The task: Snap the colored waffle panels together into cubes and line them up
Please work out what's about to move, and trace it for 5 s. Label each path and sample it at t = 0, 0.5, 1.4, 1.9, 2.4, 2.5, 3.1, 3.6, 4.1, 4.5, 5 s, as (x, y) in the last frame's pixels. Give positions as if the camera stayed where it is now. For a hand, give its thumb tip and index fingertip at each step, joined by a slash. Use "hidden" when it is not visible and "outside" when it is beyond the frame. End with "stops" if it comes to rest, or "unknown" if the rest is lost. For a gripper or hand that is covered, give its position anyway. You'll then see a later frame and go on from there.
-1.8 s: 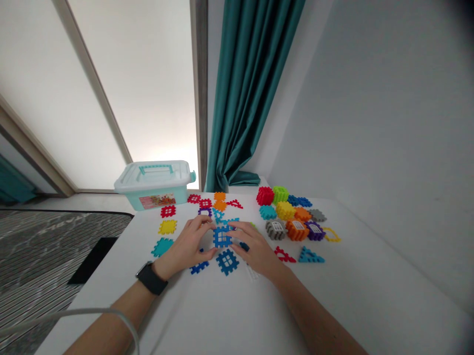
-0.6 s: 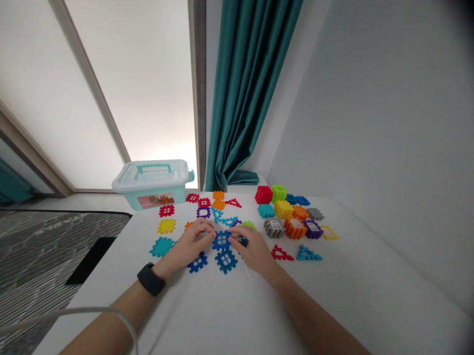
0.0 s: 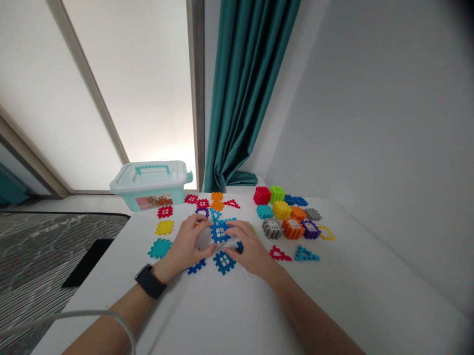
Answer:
blue square window panel: (220, 232) (223, 236) (225, 237) (242, 227) (279, 222) (286, 220) (316, 208) (306, 199) (304, 197) (301, 201) (301, 201)
left hand: (213, 244)/(215, 228) (214, 247)/(217, 228) (219, 248)/(220, 230) (236, 238)/(235, 222) (271, 232)/(269, 214) (278, 229)/(276, 212) (298, 216)/(299, 214) (291, 212)/(292, 211) (290, 209)/(292, 208) stops
right hand: (226, 247)/(223, 235) (223, 249)/(225, 225) (227, 248)/(225, 227) (246, 238)/(243, 224) (283, 231)/(282, 220) (291, 230)/(290, 220) (317, 216)/(317, 210) (310, 205)/(311, 203) (307, 202)/(308, 200) (303, 205)/(303, 202) (301, 205)/(303, 204)

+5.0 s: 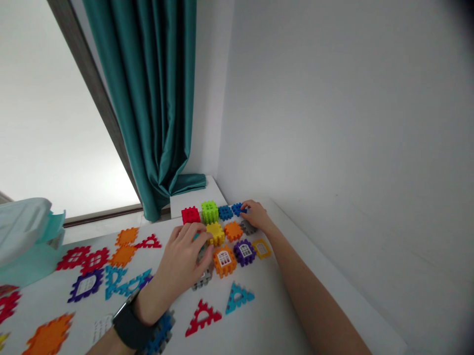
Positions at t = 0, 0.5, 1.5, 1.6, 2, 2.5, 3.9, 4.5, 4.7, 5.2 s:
purple square frame panel: (86, 285) (86, 285) (86, 285) (86, 285) (86, 285) (86, 285) (86, 285) (88, 291) (91, 290) (73, 311)
left hand: (209, 245)/(212, 241) (209, 245)/(212, 241) (207, 248)/(209, 247) (205, 248)/(208, 247) (186, 256)/(188, 254) (126, 289)/(132, 284) outside/(41, 345) outside/(38, 342) outside/(38, 342) outside/(34, 334)
right hand: (240, 213)/(241, 211) (240, 214)/(241, 211) (234, 215)/(232, 215) (232, 218)/(229, 218) (213, 231)/(210, 229) (171, 260)/(168, 256) (92, 308)/(86, 313) (94, 303)/(84, 295) (98, 301)/(86, 295) (94, 317)/(74, 307)

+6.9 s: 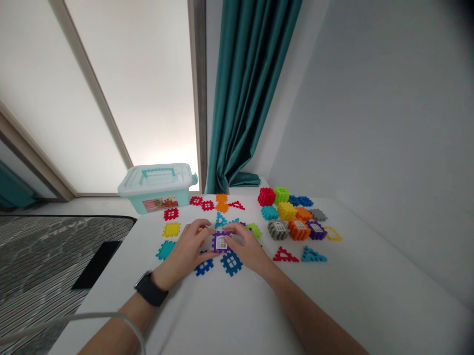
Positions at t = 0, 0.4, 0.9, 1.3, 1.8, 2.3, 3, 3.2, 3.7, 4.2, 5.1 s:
purple square frame panel: (221, 242) (217, 235) (217, 235) (216, 233) (217, 234) (216, 234) (221, 240) (220, 238) (218, 237) (216, 236) (220, 236)
white lattice window insert: (221, 242) (217, 235) (217, 235) (216, 233) (217, 234) (217, 233) (221, 240) (220, 238) (218, 237) (216, 236) hidden
left hand: (217, 253)/(217, 234) (214, 245)/(212, 228) (212, 246)/(212, 228) (211, 242)/(211, 226) (212, 244)/(211, 226) (211, 240)/(211, 236) (215, 252)/(215, 229) (215, 250)/(215, 230) (212, 249)/(213, 229) (211, 248)/(211, 228) (211, 238)/(215, 245)
right hand: (225, 238)/(222, 231) (222, 246)/(218, 226) (224, 245)/(218, 234) (226, 243)/(218, 232) (227, 241)/(219, 229) (227, 239)/(220, 237) (225, 232)/(225, 234) (227, 230)/(225, 233) (228, 232)/(224, 227) (224, 249)/(220, 228) (227, 236)/(223, 236)

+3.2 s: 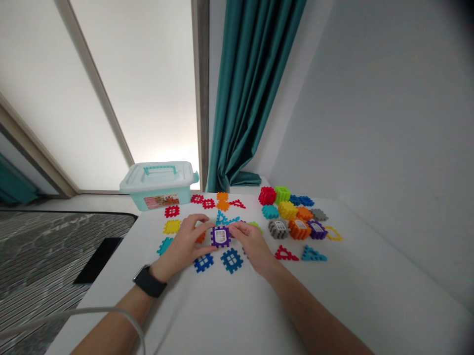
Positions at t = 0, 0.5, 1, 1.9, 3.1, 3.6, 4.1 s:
left hand: (216, 248)/(215, 228) (213, 247)/(214, 227) (212, 245)/(211, 225) (212, 235)/(216, 242) (210, 243)/(213, 226) (209, 242)/(210, 226) (215, 243)/(215, 226)
right hand: (228, 227)/(225, 230) (229, 229)/(225, 225) (224, 246)/(221, 225) (228, 233)/(224, 233) (223, 243)/(221, 232) stops

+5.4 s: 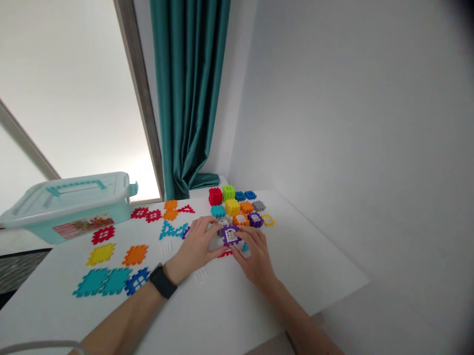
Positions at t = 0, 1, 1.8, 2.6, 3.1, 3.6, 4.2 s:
purple square frame panel: (230, 235) (257, 216) stops
white lattice window insert: (230, 235) (258, 215) (257, 216) (256, 216) (257, 216) (257, 216) hidden
left hand: (226, 246)/(225, 229) (242, 232)/(247, 227) (240, 231)/(245, 226) (240, 233)/(244, 227) (239, 233)/(245, 227) (239, 233)/(244, 227) (216, 235)/(221, 228)
right hand: (234, 244)/(234, 235) (259, 222)/(258, 216) (259, 223)/(256, 217) (258, 223)/(255, 218) (259, 223)/(256, 216) (260, 222)/(257, 215) (242, 231)/(234, 228)

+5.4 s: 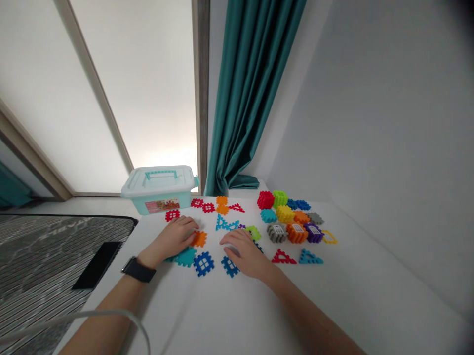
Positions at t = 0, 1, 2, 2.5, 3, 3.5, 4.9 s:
light blue triangle panel: (221, 223) (221, 223) (216, 230) (217, 234) (224, 241) (225, 242) (227, 234)
left hand: (195, 234)/(199, 233) (215, 243)/(216, 237) (207, 235)/(206, 235) (205, 231)/(206, 230) (212, 237)/(214, 237) (212, 238)/(215, 238) (216, 240)/(217, 239)
right hand: (227, 248)/(221, 248) (238, 250)/(230, 240) (238, 251)/(230, 242) (239, 247)/(232, 238) (238, 242)/(233, 234) (239, 242)/(234, 238) (240, 238)/(237, 237)

